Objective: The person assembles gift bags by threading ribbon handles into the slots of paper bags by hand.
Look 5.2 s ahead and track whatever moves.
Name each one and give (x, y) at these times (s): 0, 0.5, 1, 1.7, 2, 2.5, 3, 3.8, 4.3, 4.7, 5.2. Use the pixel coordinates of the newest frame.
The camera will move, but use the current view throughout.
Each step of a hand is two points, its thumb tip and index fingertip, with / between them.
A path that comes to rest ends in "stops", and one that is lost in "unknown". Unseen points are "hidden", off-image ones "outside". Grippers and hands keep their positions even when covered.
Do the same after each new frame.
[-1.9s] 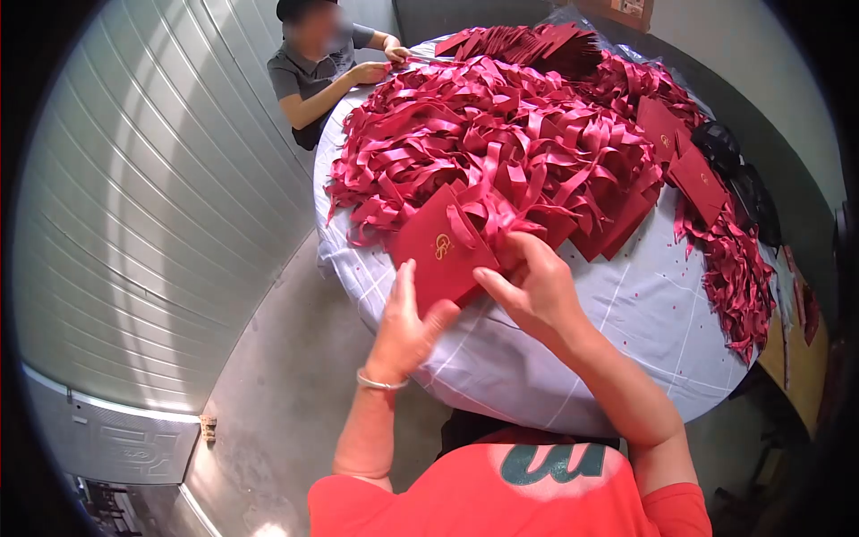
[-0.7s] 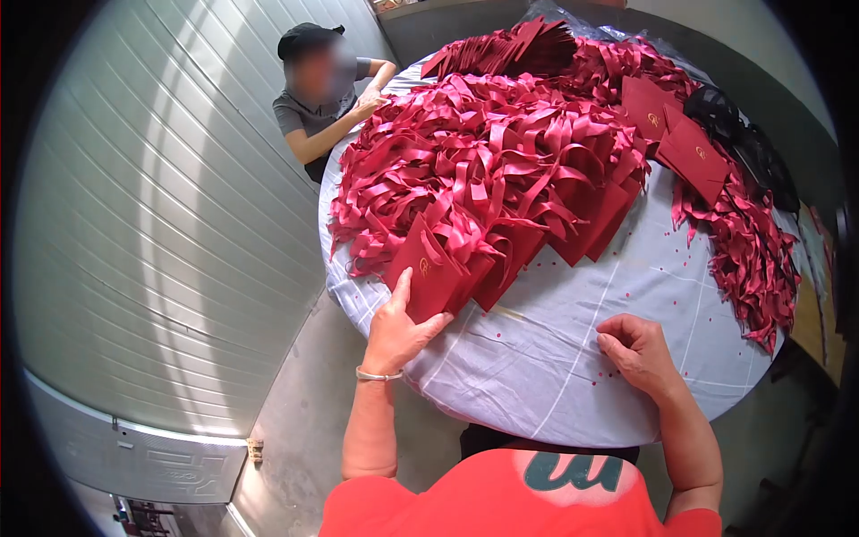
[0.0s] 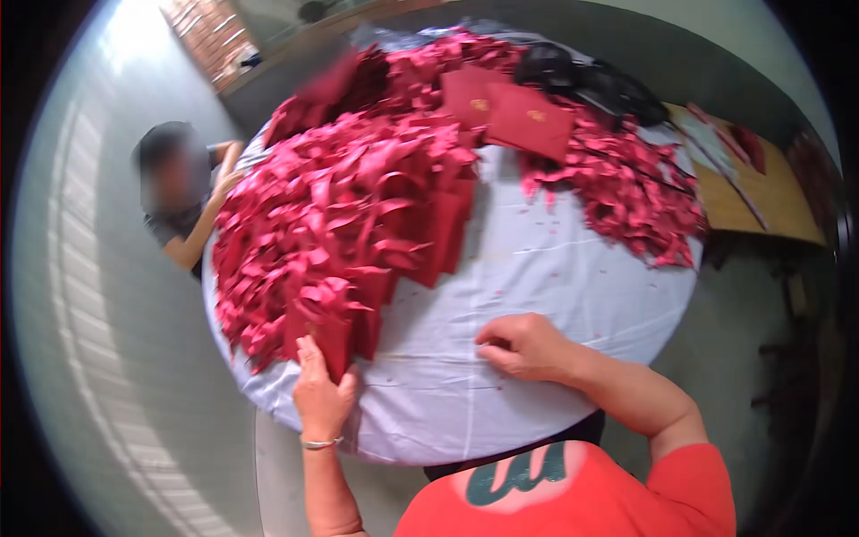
red paper gift bag with gold logo: (529, 122) (529, 122) (527, 127) (499, 363) (499, 370) (490, 375) (488, 391) stops
pink satin ribbon: hidden hidden hidden hidden hidden hidden (455, 315) (629, 290) (586, 306) (595, 319) (598, 305)
left hand: (354, 369)/(306, 336) (355, 385)/(290, 355) (374, 392)/(336, 348) (507, 317)/(498, 294) (498, 322)/(486, 317) (501, 326)/(488, 322) (502, 338)/(491, 334) (504, 339)/(500, 342) (499, 354)/(504, 351) stops
right hand: (483, 350)/(482, 340) (536, 193)/(542, 164) (534, 170)/(537, 123) (517, 413)/(502, 363) (541, 289)/(536, 269) (541, 215)/(535, 208) (451, 381)/(443, 376) (653, 225)/(648, 219) (517, 319)/(514, 316) (520, 332)/(517, 328) (524, 326)/(519, 321)

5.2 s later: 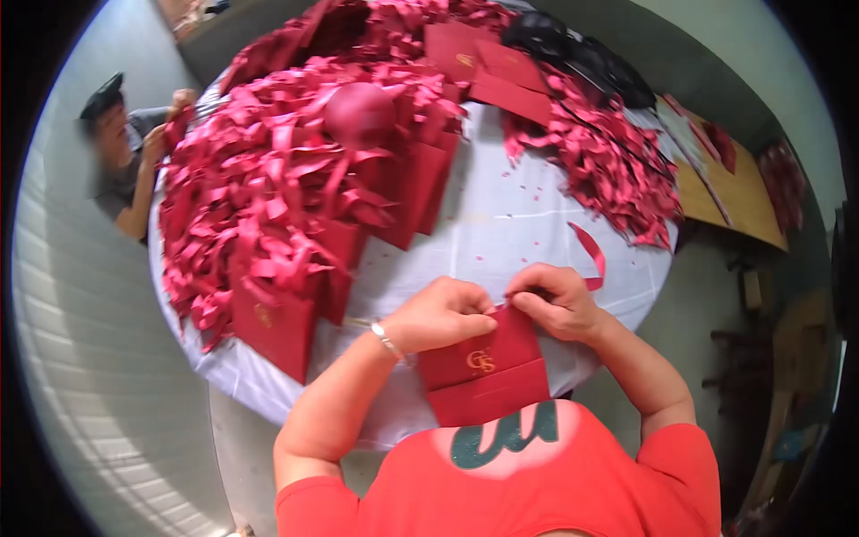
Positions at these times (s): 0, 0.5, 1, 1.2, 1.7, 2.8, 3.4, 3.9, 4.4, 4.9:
red paper gift bag with gold logo: (482, 367) (487, 360) (486, 360) (485, 359) (483, 359) (482, 361) (481, 362) (475, 369) (486, 365) (507, 365)
pink satin ribbon: (595, 281) (597, 279) (596, 278) (600, 273) (587, 285) (579, 286) (566, 292) (562, 293) (542, 323) (552, 339)
left hand: (488, 325)/(489, 324) (487, 322)/(501, 317) (488, 321)/(496, 321) (493, 321)/(495, 323) (498, 308)/(491, 323) (485, 320)/(490, 321) (485, 318)/(487, 321) (482, 317)/(483, 316) (493, 323)/(494, 314) (507, 335)/(499, 320)
right hand: (515, 297)/(510, 292) (510, 295)/(505, 289) (514, 295)/(508, 287) (528, 302)/(526, 289) (516, 332)/(516, 324) (511, 324)/(512, 316) (508, 328)/(516, 330) (488, 326)/(495, 318) (516, 299)/(512, 296) (513, 324)/(486, 323)

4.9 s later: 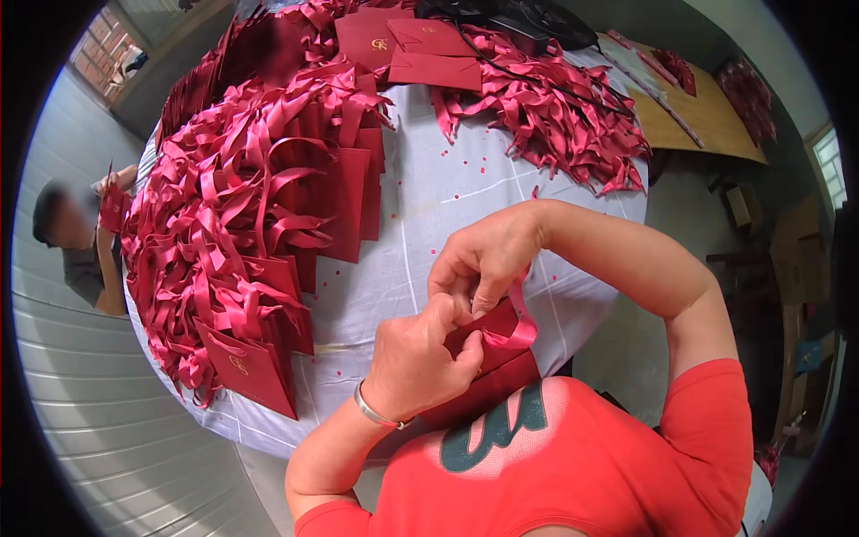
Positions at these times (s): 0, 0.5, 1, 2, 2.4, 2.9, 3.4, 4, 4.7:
red paper gift bag with gold logo: (479, 365) (483, 362) (475, 362) (468, 361) (470, 363) (475, 352) (478, 358) (489, 348) (488, 346)
pink satin ribbon: (523, 326) (522, 316) (530, 300) (527, 368) (550, 335) (516, 332) (501, 323) (515, 307) (485, 275)
left hand: (473, 334)/(459, 321) (472, 330)/(463, 319) (461, 317)/(453, 303) (462, 315)/(459, 299) (457, 317)/(455, 295) (449, 315)/(446, 295) (435, 322)/(435, 294) (436, 329)/(445, 324) (449, 319)/(454, 318)
right hand: (477, 320)/(448, 325) (478, 312)/(452, 311) (469, 213)/(448, 194) (528, 390)/(544, 375) (587, 372)/(570, 370) (535, 286)/(513, 269) (492, 299)/(475, 292) (503, 281)/(495, 275) (485, 320)/(474, 308)

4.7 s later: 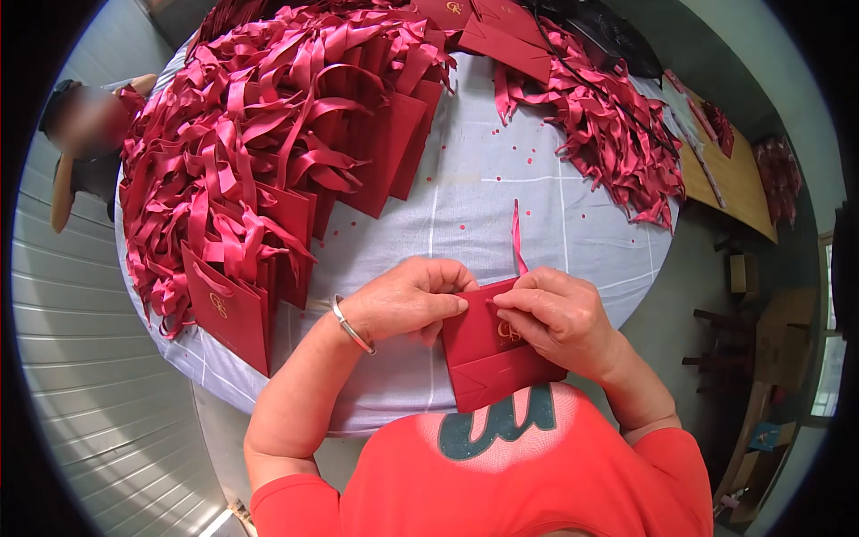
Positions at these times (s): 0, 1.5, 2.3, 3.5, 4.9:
red paper gift bag with gold logo: (502, 342) (508, 352) (525, 346) (523, 343) (452, 296)
pink satin ribbon: (521, 268) (525, 334) (521, 337) (506, 314) (493, 287)
left hand: (470, 304)/(473, 304) (473, 313)/(473, 299) (485, 322)/(481, 297) (482, 313)/(481, 293) (473, 287)/(455, 210)
right hand: (507, 315)/(502, 300) (496, 281)/(485, 269) (482, 296)/(460, 265) (469, 219)/(486, 215) (584, 291)/(587, 282)

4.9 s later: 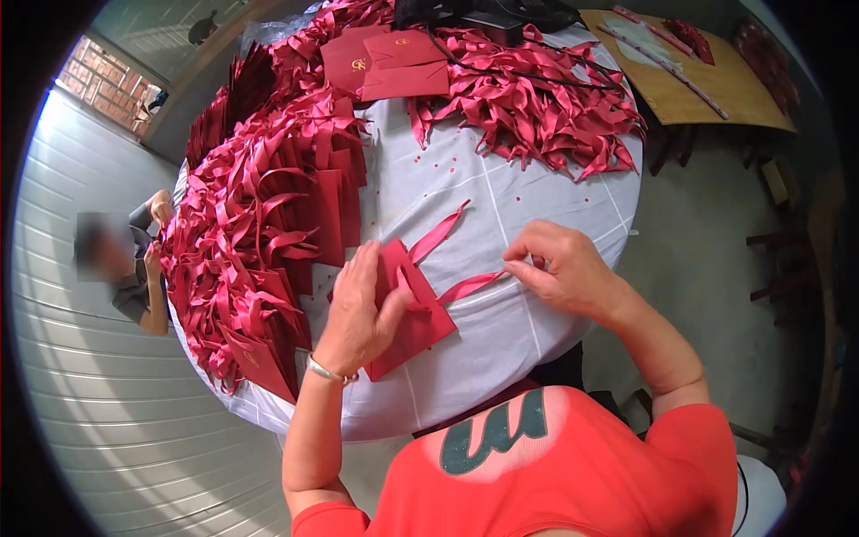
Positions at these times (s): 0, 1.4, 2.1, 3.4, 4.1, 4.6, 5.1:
left hand: (408, 299)/(374, 245) (457, 336)/(385, 260) (457, 337)/(385, 262) (444, 350)/(382, 278) stops
right hand: (513, 272)/(513, 263) (479, 222)/(478, 208) (500, 262)/(504, 253) (501, 248)/(494, 246) (487, 264)/(483, 256) (496, 258)/(493, 250) (500, 254)/(486, 245)

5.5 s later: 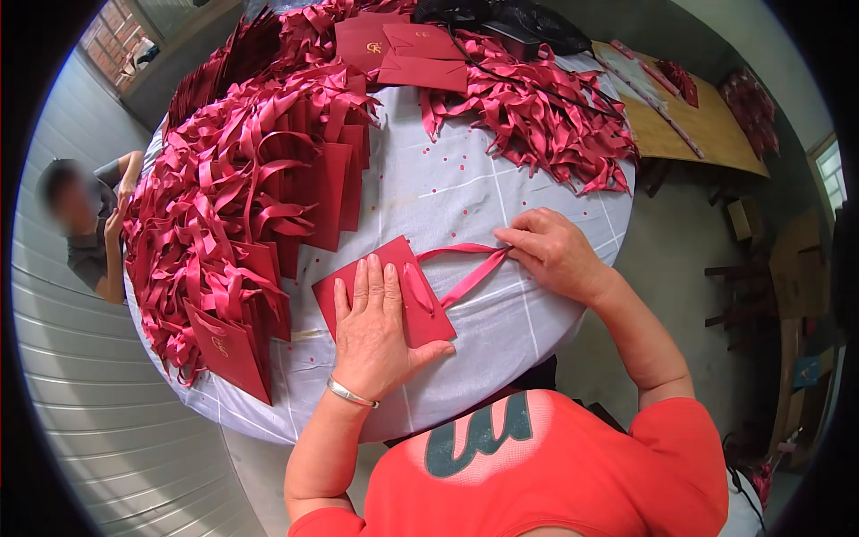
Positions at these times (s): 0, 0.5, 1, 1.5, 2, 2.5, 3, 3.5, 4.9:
red paper gift bag with gold logo: (384, 303) hidden hidden hidden (382, 304) (384, 305) (468, 384) (456, 330) (452, 334)
pink satin ribbon: (419, 287) (420, 286) (419, 287) (418, 287) (418, 287) (426, 289) (425, 254) (427, 233) (427, 233)
right hand: (517, 255)/(505, 239) (503, 252)/(499, 238) (513, 256)/(499, 249) (513, 260)/(499, 251) (507, 255)/(506, 244) (516, 262)/(520, 252) (461, 251)/(458, 250) (489, 243)/(485, 223) (474, 295)/(473, 281)

